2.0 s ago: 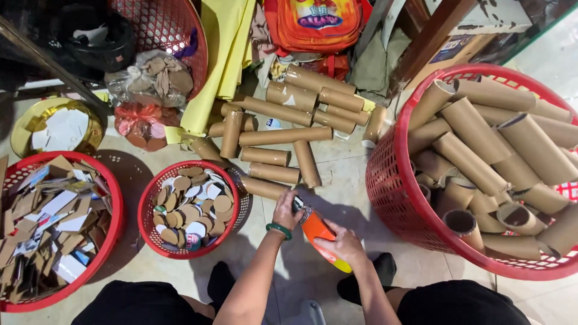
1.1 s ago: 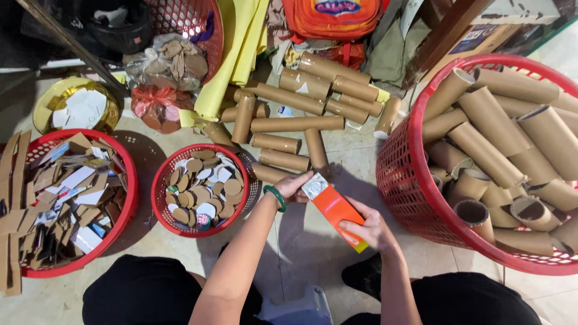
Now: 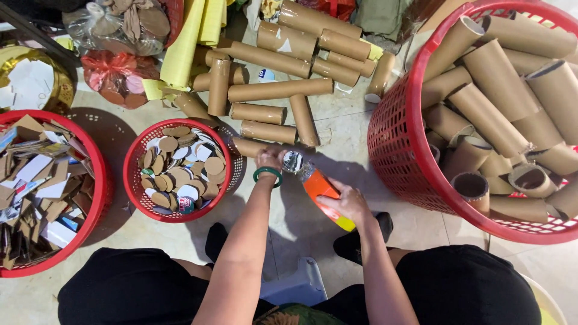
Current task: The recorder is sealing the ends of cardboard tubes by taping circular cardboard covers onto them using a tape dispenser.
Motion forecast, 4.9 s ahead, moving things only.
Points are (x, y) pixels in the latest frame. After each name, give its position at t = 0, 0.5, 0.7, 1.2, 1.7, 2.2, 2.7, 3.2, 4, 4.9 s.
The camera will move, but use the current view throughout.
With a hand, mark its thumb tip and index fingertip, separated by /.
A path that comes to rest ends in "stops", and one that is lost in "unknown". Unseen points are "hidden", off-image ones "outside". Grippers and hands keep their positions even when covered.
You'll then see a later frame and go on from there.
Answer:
orange tape dispenser: (323, 192) (324, 192) (329, 182) (330, 181) (335, 170) (352, 170) (419, 195) (459, 213) (331, 187) (332, 196)
short cardboard tube with printed cap: (291, 162) (300, 166) (303, 159) (306, 148) (302, 143) (299, 113) (345, 147) stops
short brown cardboard tube: (488, 122) (488, 122) (488, 122) (488, 122) (488, 122) (488, 122) (488, 122) (481, 117) (297, 165) (294, 165)
left hand: (285, 153)/(278, 154) (309, 162)/(303, 151) (311, 155)/(306, 143) (312, 144)/(309, 136) (314, 144)/(296, 130) (319, 116)/(290, 97) (433, 93)/(444, 86) (432, 123)/(453, 99) (292, 173)/(288, 157) (219, 163)/(216, 161)
right hand: (319, 203)/(328, 179) (317, 202)/(328, 177) (316, 200)/(331, 174) (322, 190)/(336, 172) (333, 178)/(344, 164) (350, 180)/(359, 163) (422, 213)/(435, 189) (473, 238)/(476, 213) (332, 195)/(336, 180) (330, 200)/(335, 183)

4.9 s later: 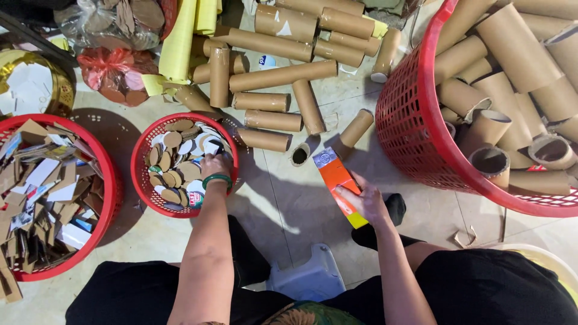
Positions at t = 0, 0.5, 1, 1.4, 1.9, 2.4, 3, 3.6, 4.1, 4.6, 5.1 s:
orange tape dispenser: (340, 183) (339, 183) (338, 185) (339, 185) (338, 186) (338, 184) (335, 188) (327, 187) (329, 202) (344, 183) (344, 188)
short brown cardboard tube: (302, 153) (302, 153) (302, 153) (302, 153) (302, 153) (302, 153) (302, 153) (302, 153) (298, 170) (282, 158) (286, 160)
white round cardboard cover: hidden (275, 155) (298, 157) (294, 157) (296, 153) (296, 153) (296, 153) (296, 153) hidden hidden hidden
left hand: (223, 157)/(219, 155) (276, 147)/(275, 145) (301, 164)/(286, 143) (292, 154)/(283, 145) (287, 145)/(284, 144) (287, 147)/(282, 146) (296, 152)/(297, 154) (284, 146)/(283, 146) (303, 169)/(299, 160) (287, 150)/(283, 146) (287, 148)/(314, 163)
right hand: (337, 188)/(343, 170) (336, 188)/(343, 170) (337, 190)/(342, 171) (337, 191)/(343, 172) (338, 192)/(343, 173) (337, 191)/(342, 171) (343, 205)/(340, 177) (325, 196)/(332, 176) (322, 209)/(333, 189) (353, 200)/(355, 172) (362, 203)/(358, 172)

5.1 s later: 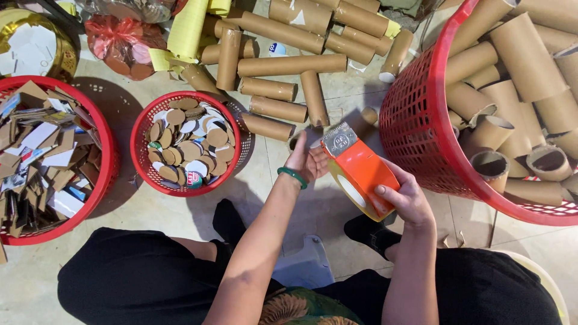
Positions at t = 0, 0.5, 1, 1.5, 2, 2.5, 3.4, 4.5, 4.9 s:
orange tape dispenser: (359, 173) (357, 175) (349, 179) (333, 177) (330, 177) (331, 178) (349, 166) (369, 155) (344, 156)
white round cardboard cover: hidden (302, 129) (300, 142) (303, 147) stops
left hand: (302, 134)/(327, 151) (294, 124)/(288, 116) (288, 134)/(279, 125) (292, 138)/(284, 133) (303, 139)/(302, 134) (308, 146)/(301, 129) (292, 157)/(304, 121) (276, 136)/(280, 140) (286, 142)/(285, 149)
right hand: (376, 188)/(374, 160) (367, 188)/(367, 164) (347, 185)/(352, 166) (326, 184)/(337, 162) (326, 182)/(334, 162) (327, 183)/(334, 162) (353, 177)/(357, 155) (375, 166)/(363, 144) (342, 170)/(346, 141)

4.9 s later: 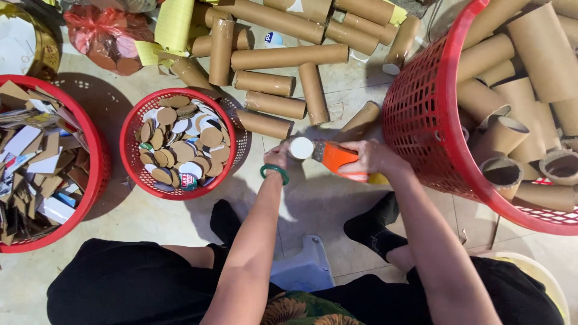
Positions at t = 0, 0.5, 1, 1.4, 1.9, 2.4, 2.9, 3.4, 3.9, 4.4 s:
orange tape dispenser: (344, 160) (347, 166) (353, 164) (343, 178) (325, 188) (329, 183) (327, 182) (318, 174) (341, 177) (366, 173)
short brown cardboard tube: (301, 150) (302, 149) (304, 140) (295, 159) (290, 160) (290, 162) (291, 163) (289, 161) (289, 148) (290, 146)
white round cardboard cover: (302, 148) (303, 146) (306, 134) hidden hidden hidden hidden hidden hidden hidden
left hand: (284, 141)/(283, 148) (319, 153)/(298, 135) (321, 142)/(299, 125) (308, 164)/(287, 134) (296, 163)/(297, 165) (278, 147)/(276, 148) (284, 153)/(278, 146) (291, 172)/(284, 149) (294, 162)/(284, 149) (298, 151)/(290, 138)
right hand: (342, 175)/(346, 143) (342, 173)/(344, 152) (335, 177)/(343, 148) (339, 186)/(345, 168) (329, 199)/(326, 178) (328, 190)/(330, 176) (323, 188)/(330, 174) (315, 179)/(322, 168) (342, 184)/(344, 170) (366, 187)/(367, 160)

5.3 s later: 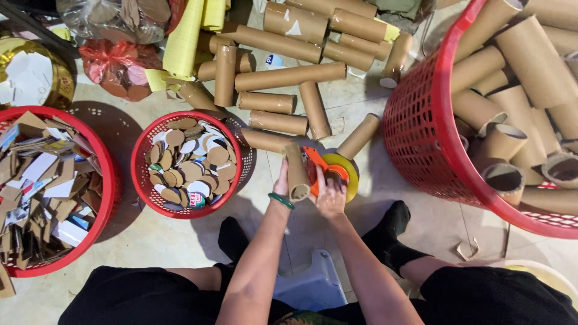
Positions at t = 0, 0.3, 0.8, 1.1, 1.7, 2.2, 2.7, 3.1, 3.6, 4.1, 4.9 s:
short cardboard tube with printed cap: (359, 136) (359, 136) (359, 136) (359, 136) (365, 133) (337, 97) (279, 49) stops
short brown cardboard tube: (296, 172) (284, 149) (292, 145) (314, 153) (280, 138) (285, 124) (264, 78) (289, 99) stops
white round cardboard cover: hidden hidden (289, 134) (314, 144) (279, 133) (284, 124) hidden hidden hidden hidden hidden
bunch of three cardboard tubes: hidden hidden hidden hidden hidden hidden hidden hidden (482, 54) (473, 48) (538, 55)
left hand: (284, 158)/(303, 157) (276, 139)/(281, 134) (299, 147)/(288, 118) (321, 155)/(308, 120) (276, 130)/(277, 120) (279, 121)/(278, 113) (306, 89)/(301, 64) (474, 81)/(464, 42) (481, 58)/(458, 57) (478, 55)/(429, 41) (502, 75)/(496, 43)
right hand: (307, 195)/(318, 166) (315, 181)/(328, 161) (310, 127)/(300, 114) (340, 120)/(318, 117) (341, 121)/(358, 116) (323, 121)/(351, 96) (306, 85)/(331, 45) (508, 45)/outside (506, 54)/(539, 19) (504, 32)/(535, 11) outside/(567, 10)

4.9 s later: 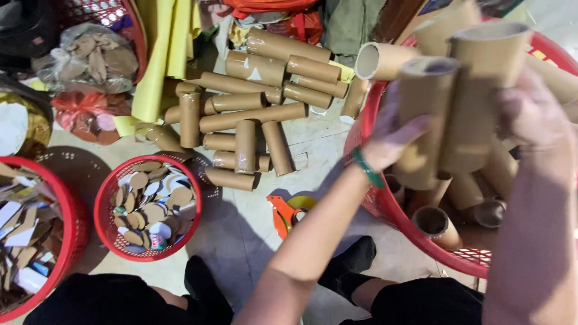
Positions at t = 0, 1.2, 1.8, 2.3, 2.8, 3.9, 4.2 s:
bunch of three cardboard tubes: (453, 104) (255, 186) (248, 122) (280, 132) (231, 135) (261, 164) (240, 159)
left hand: (423, 121)/(418, 93) (256, 193)/(240, 162) (246, 132)/(237, 115) (282, 151)/(270, 130) (229, 138)/(213, 124) (272, 164)/(250, 151) (290, 126)/(282, 111)
right hand: (490, 96)/(475, 66) (263, 207)/(274, 166) (251, 144)/(263, 103) (284, 159)/(295, 119) (232, 156)/(242, 134) (285, 156)/(304, 148) (284, 132)/(305, 106)

